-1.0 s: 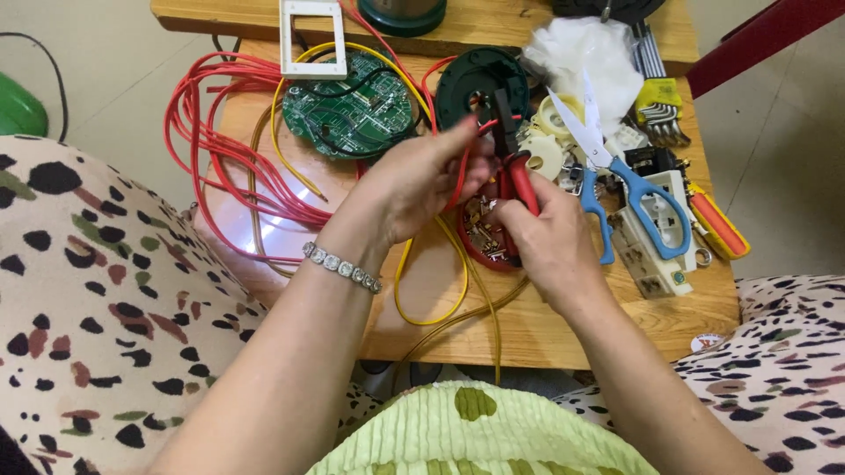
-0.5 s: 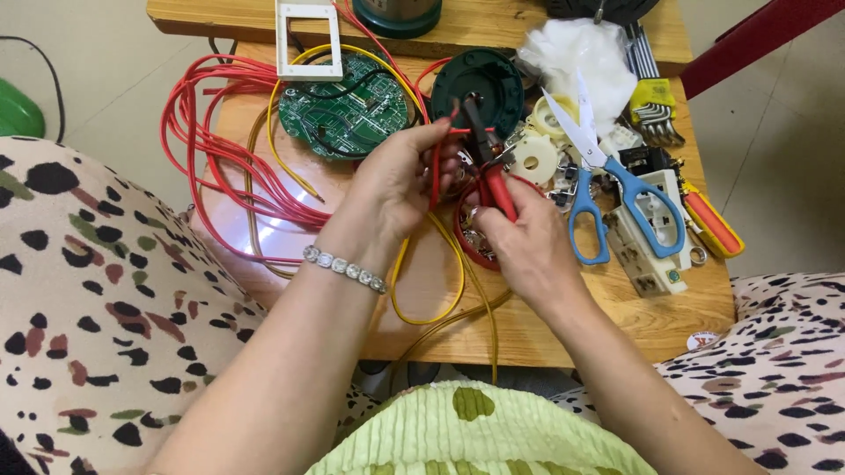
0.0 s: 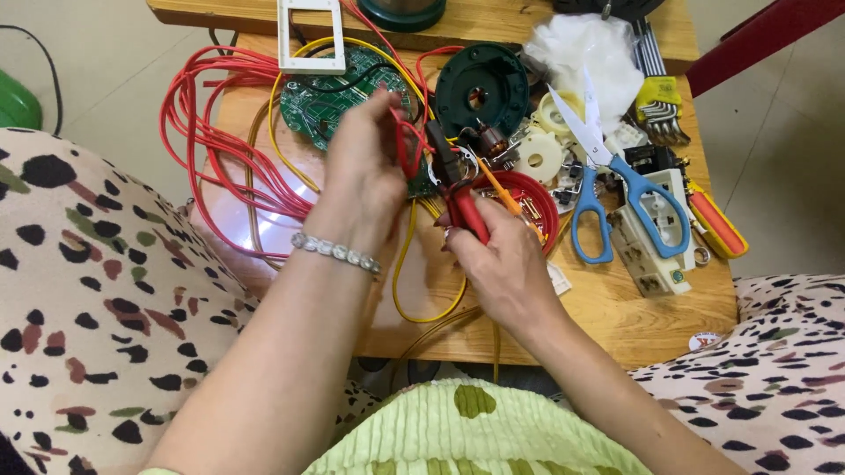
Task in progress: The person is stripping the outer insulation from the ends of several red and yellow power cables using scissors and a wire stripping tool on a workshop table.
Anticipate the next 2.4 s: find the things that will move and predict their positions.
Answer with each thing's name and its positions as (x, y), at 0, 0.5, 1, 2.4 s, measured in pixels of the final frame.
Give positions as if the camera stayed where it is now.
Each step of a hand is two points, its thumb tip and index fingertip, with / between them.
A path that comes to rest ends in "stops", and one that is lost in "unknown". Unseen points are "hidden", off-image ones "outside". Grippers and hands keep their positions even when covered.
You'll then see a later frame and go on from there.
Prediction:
red-handled wire stripping pliers: (457, 189) (478, 184) (516, 167) (504, 174)
red power cable: (400, 129) (363, 117) (419, 111) (428, 139)
left hand: (382, 88)/(394, 96) (295, 94)/(310, 91) (465, 117)/(466, 119) (473, 145)/(480, 140)
right hand: (455, 240)/(443, 227) (469, 221)/(453, 214) (508, 205)/(487, 199) (486, 207)/(477, 196)

